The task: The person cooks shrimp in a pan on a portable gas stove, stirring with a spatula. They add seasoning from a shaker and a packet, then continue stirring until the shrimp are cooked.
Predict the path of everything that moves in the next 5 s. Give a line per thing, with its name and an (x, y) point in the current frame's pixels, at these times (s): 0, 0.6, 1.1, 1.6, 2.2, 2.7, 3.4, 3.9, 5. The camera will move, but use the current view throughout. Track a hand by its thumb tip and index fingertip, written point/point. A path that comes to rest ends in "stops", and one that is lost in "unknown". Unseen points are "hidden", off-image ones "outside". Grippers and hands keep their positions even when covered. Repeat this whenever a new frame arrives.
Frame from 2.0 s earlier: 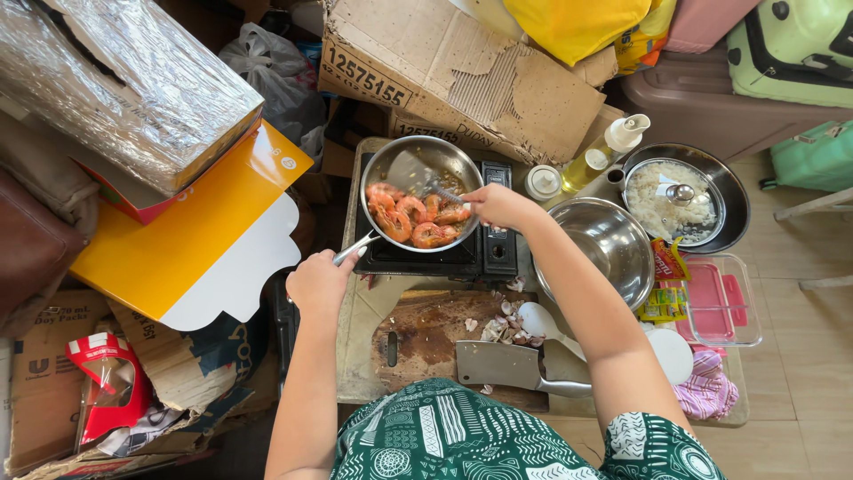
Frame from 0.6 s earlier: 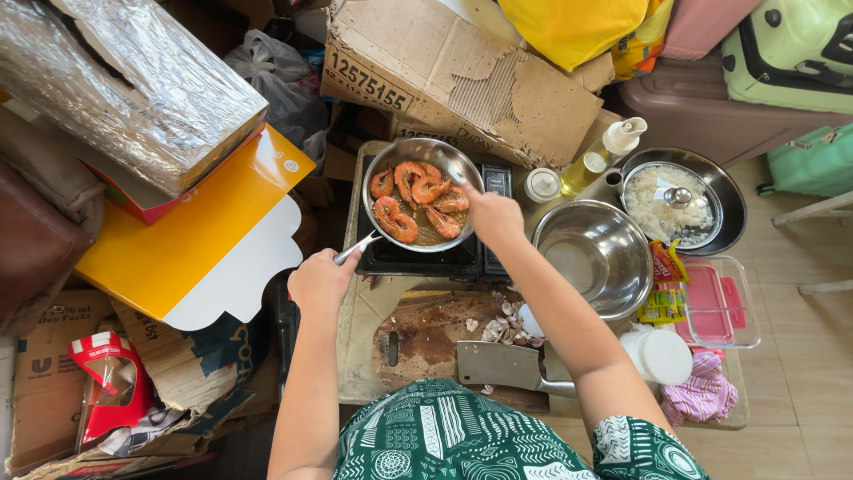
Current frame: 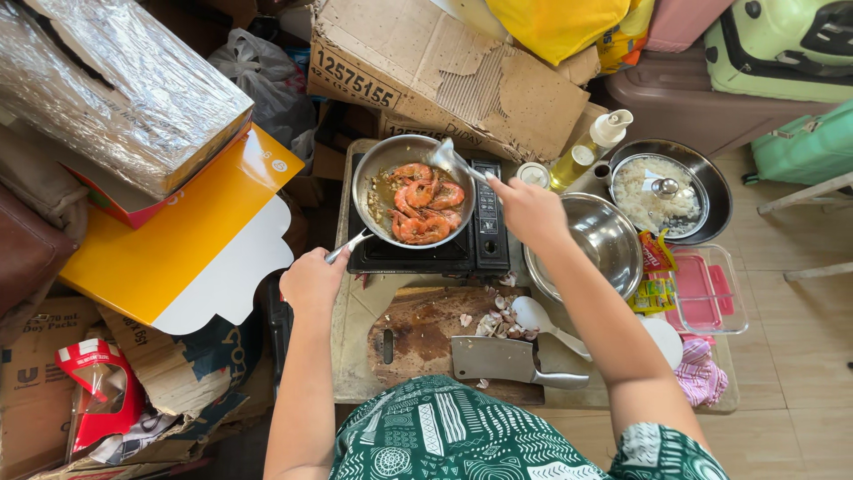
metal spatula: (469, 171) (415, 196) (485, 218) (467, 188) (487, 211) (452, 179) (479, 223) (448, 227) (419, 211)
right hand: (506, 198)/(490, 181) (448, 220)/(433, 201) (537, 241)/(517, 226) (505, 225)/(491, 203) (525, 242)/(509, 220) (482, 214)/(472, 194) (519, 248)/(503, 232) (486, 244)/(469, 230) (455, 232)/(442, 217)

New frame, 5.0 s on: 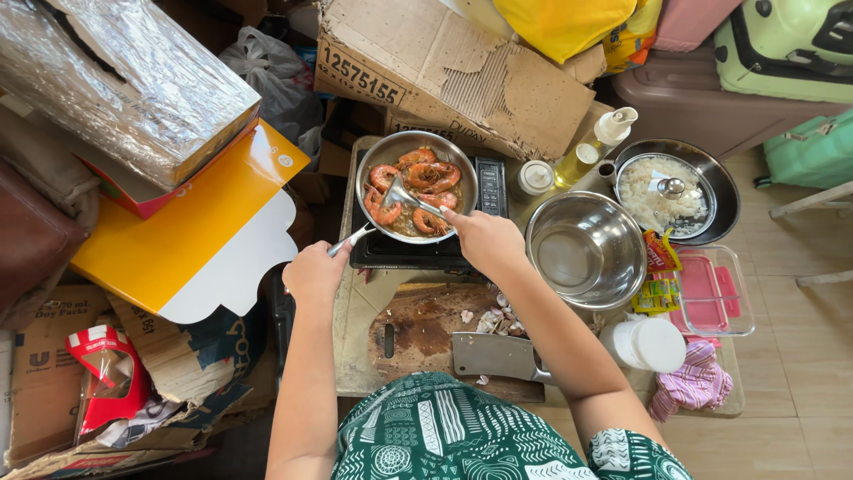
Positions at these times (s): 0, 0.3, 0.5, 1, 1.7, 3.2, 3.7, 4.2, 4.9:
metal spatula: (422, 205) (447, 221) (428, 202) (416, 196) (456, 205) (431, 182) (440, 172) (440, 202) (476, 213)
right hand: (459, 227)/(445, 212) (487, 239)/(470, 225) (473, 231)/(455, 216) (460, 224)/(445, 209) (485, 233)/(475, 213) (451, 212)/(442, 194) (465, 201)/(455, 182) (477, 226)/(462, 210) (513, 242)/(500, 223)

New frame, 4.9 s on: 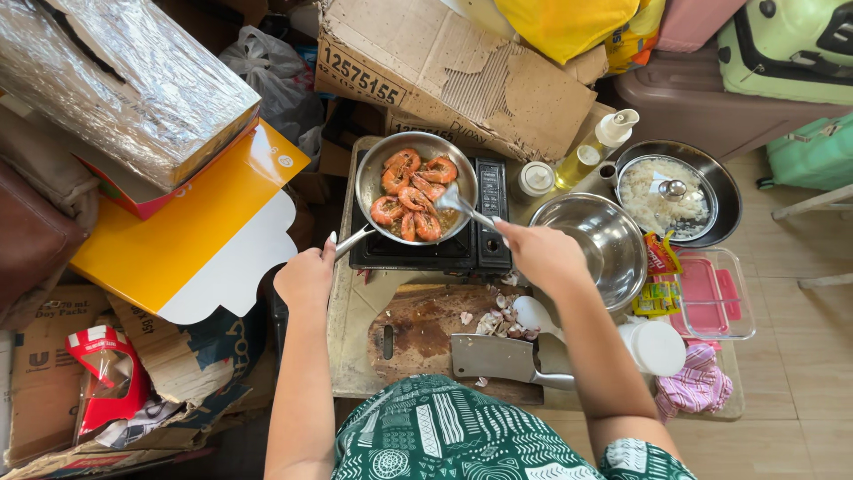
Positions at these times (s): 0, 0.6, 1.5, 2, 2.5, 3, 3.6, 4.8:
metal spatula: (476, 215) (480, 197) (456, 180) (463, 206) (432, 168) (471, 178) (473, 170) (456, 182)
right hand: (512, 244)/(499, 225) (509, 203)/(522, 197) (470, 158)/(476, 148) (490, 201)/(505, 206) (459, 182)/(481, 186) (497, 179)/(517, 178) (492, 154)/(496, 149) (494, 181)/(508, 187)

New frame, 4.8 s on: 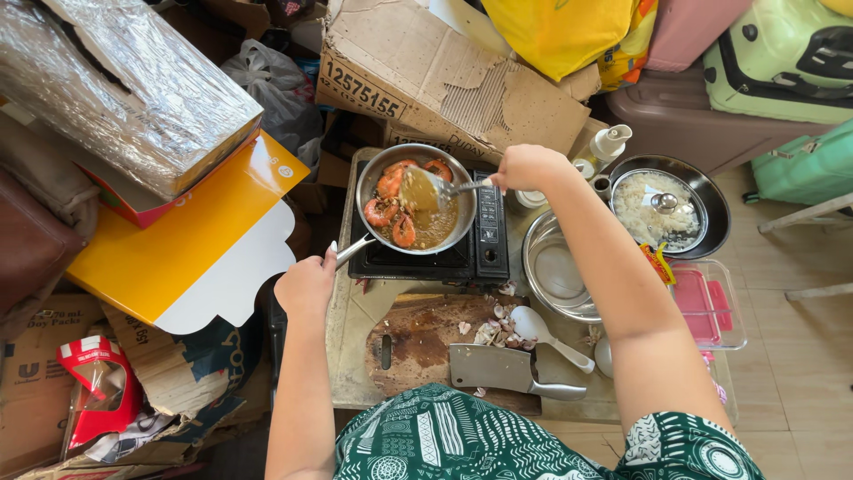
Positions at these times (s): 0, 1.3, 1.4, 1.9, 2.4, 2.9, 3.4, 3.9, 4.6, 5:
metal spatula: (456, 188) (465, 198) (467, 192) (463, 219) (459, 210) (447, 188) (483, 235) (469, 222) (466, 212) (474, 211)
right hand: (493, 186)/(506, 192) (491, 234)/(486, 215) (487, 230)/(485, 212) (499, 257)/(486, 237) (490, 242)/(476, 224) (475, 221)/(462, 201) (527, 269)/(507, 245) (513, 259)/(496, 240) (495, 248)/(484, 227) (509, 252)/(493, 231)

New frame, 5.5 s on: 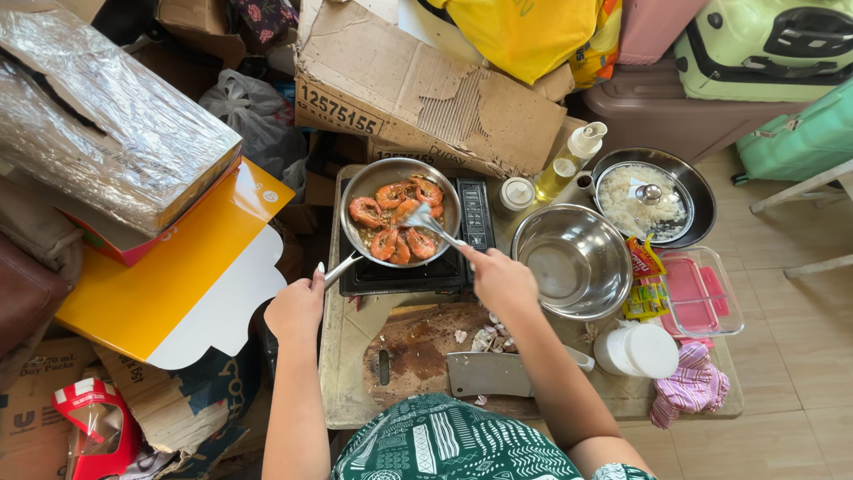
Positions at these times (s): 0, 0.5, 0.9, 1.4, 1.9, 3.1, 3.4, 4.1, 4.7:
metal spatula: (444, 235) (428, 221) (416, 245) (411, 209) (420, 223) (450, 258) (466, 254) (468, 257) (425, 216)
right hand: (479, 269)/(463, 248) (468, 253)/(452, 233) (452, 268)/(435, 253) (429, 241)/(417, 217) (449, 249)/(434, 230) (485, 295)/(468, 269) (502, 289)/(487, 267) (506, 284)/(489, 269) (450, 251)/(440, 233)

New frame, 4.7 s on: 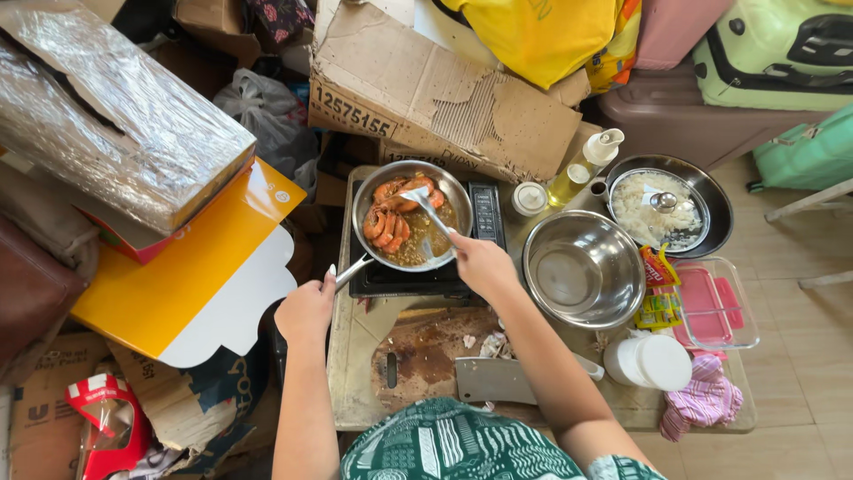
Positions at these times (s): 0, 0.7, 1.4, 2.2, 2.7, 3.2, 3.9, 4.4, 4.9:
metal spatula: (435, 217) (439, 233) (457, 259) (430, 254) (425, 235) (423, 240) (428, 229) (429, 231) (430, 218)
right hand: (460, 253)/(450, 235) (463, 264)/(453, 246) (494, 291)/(485, 273) (470, 282)/(457, 265) (465, 269)/(455, 252) (463, 272)/(453, 255) (469, 258)/(457, 242) (471, 260)/(458, 243) (470, 247)/(457, 231)

